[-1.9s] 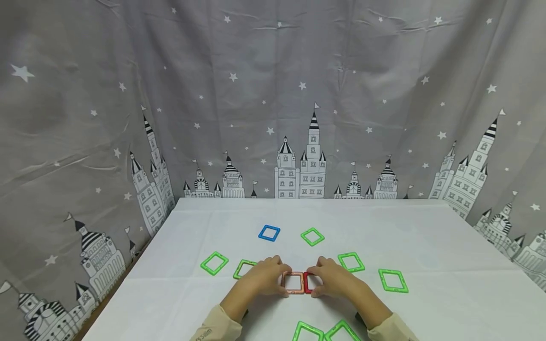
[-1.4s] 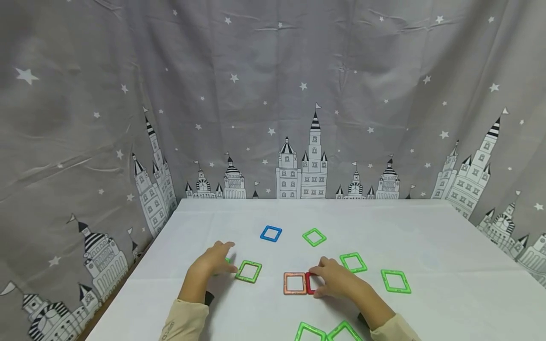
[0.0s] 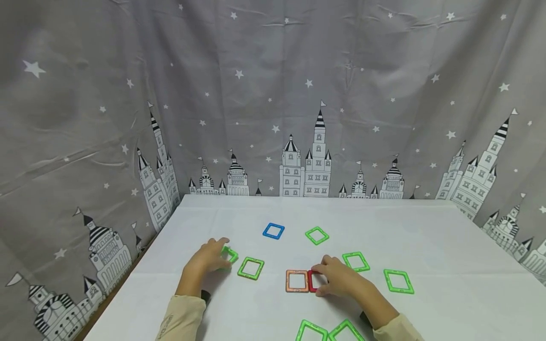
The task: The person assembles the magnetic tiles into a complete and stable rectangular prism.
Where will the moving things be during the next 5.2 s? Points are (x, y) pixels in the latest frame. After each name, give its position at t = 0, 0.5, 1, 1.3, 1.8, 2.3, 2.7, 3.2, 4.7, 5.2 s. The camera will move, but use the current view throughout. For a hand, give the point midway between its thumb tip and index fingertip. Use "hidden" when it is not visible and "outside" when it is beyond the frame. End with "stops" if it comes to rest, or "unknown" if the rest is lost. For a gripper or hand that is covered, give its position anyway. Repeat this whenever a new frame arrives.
green square magnetic tile: (224, 257) (275, 259) (288, 273) stops
green square magnetic tile: (311, 332) (311, 332) (311, 332) (311, 332) (311, 332) (311, 334) (312, 336) (311, 267) (298, 261) (296, 262)
left hand: (220, 253) (272, 258) (282, 270) (282, 270) (282, 272) (281, 272) (281, 274) (279, 275) (280, 271) (280, 268)
right hand: (304, 283) (304, 282) (304, 282) (304, 282) (305, 281) (308, 327) (309, 327) (299, 264) (293, 256) (293, 260)

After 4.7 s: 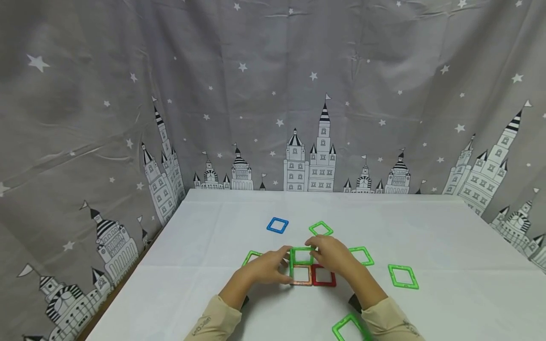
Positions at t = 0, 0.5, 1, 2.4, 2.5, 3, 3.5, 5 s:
green square magnetic tile with reddish edge: (253, 258) (253, 258) (253, 258) (253, 265) (254, 267) (281, 255) (309, 262) (302, 275)
left hand: (284, 265) (284, 263) (283, 262) (240, 263) (241, 262) (269, 251) (295, 260) (293, 269)
right hand: (297, 251) (297, 254) (309, 275) stops

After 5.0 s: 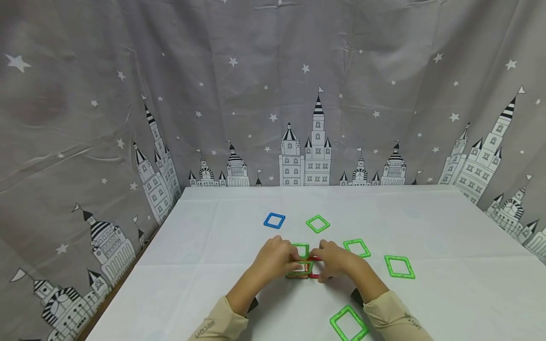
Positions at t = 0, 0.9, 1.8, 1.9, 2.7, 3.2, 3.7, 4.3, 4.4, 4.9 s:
left hand: (289, 265) (289, 265) (289, 264) (289, 264) (289, 264) (288, 264) (285, 253) (280, 258) stops
right hand: (304, 270) (303, 270) (303, 270) (303, 270) (303, 270) (303, 270) (304, 270) (314, 264) (320, 272) (342, 312)

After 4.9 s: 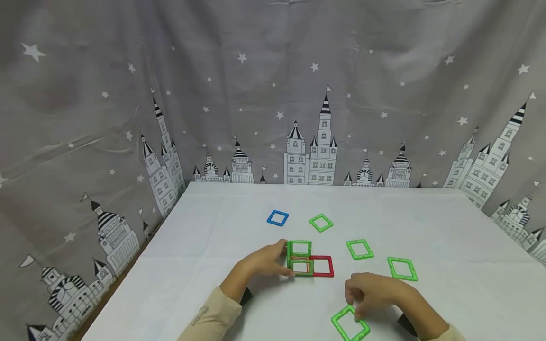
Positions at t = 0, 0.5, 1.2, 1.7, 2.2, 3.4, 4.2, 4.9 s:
green square magnetic tile: (351, 325) (352, 315) (306, 240) (300, 250) (299, 251) (296, 256) stops
blue square magnetic tile: (277, 218) (277, 218) (277, 218) (277, 218) (277, 218) (278, 220) (300, 217) (330, 241)
right hand: (345, 311) (333, 303) (299, 232) (294, 240) (294, 243) (270, 219) (287, 216) (321, 244)

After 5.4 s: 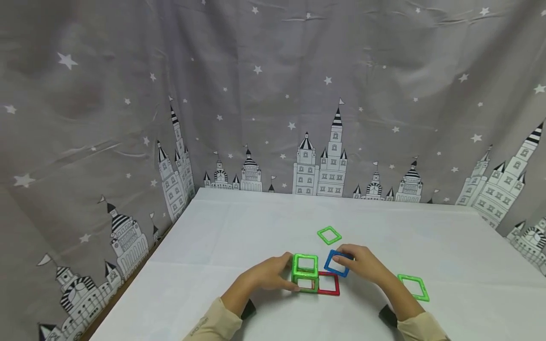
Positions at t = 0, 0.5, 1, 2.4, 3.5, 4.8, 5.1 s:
blue square magnetic tile: (338, 263) (336, 261) (331, 264) (328, 268) stops
green square magnetic tile: (329, 235) (329, 235) (329, 235) (329, 235) (330, 244) (337, 270) (331, 273)
right hand: (322, 260) (321, 255) (316, 260) (311, 265) (327, 243) (327, 257) (319, 263)

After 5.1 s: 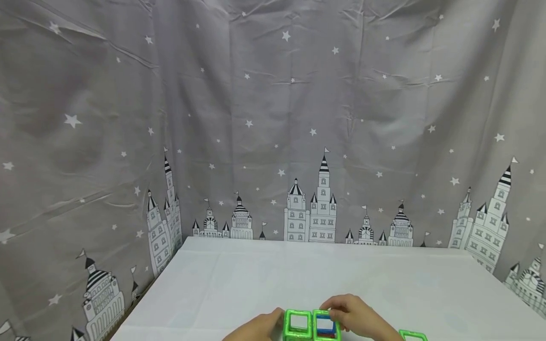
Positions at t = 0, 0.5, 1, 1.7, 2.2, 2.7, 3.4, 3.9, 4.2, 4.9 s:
green square magnetic tile: (367, 317) (367, 317) (367, 317) (370, 313) (366, 330) outside (331, 340) (325, 339) stops
right hand: (314, 313) (314, 312) (324, 295) (353, 316) (359, 325) (357, 340) outside (323, 339) (324, 340) (319, 336)

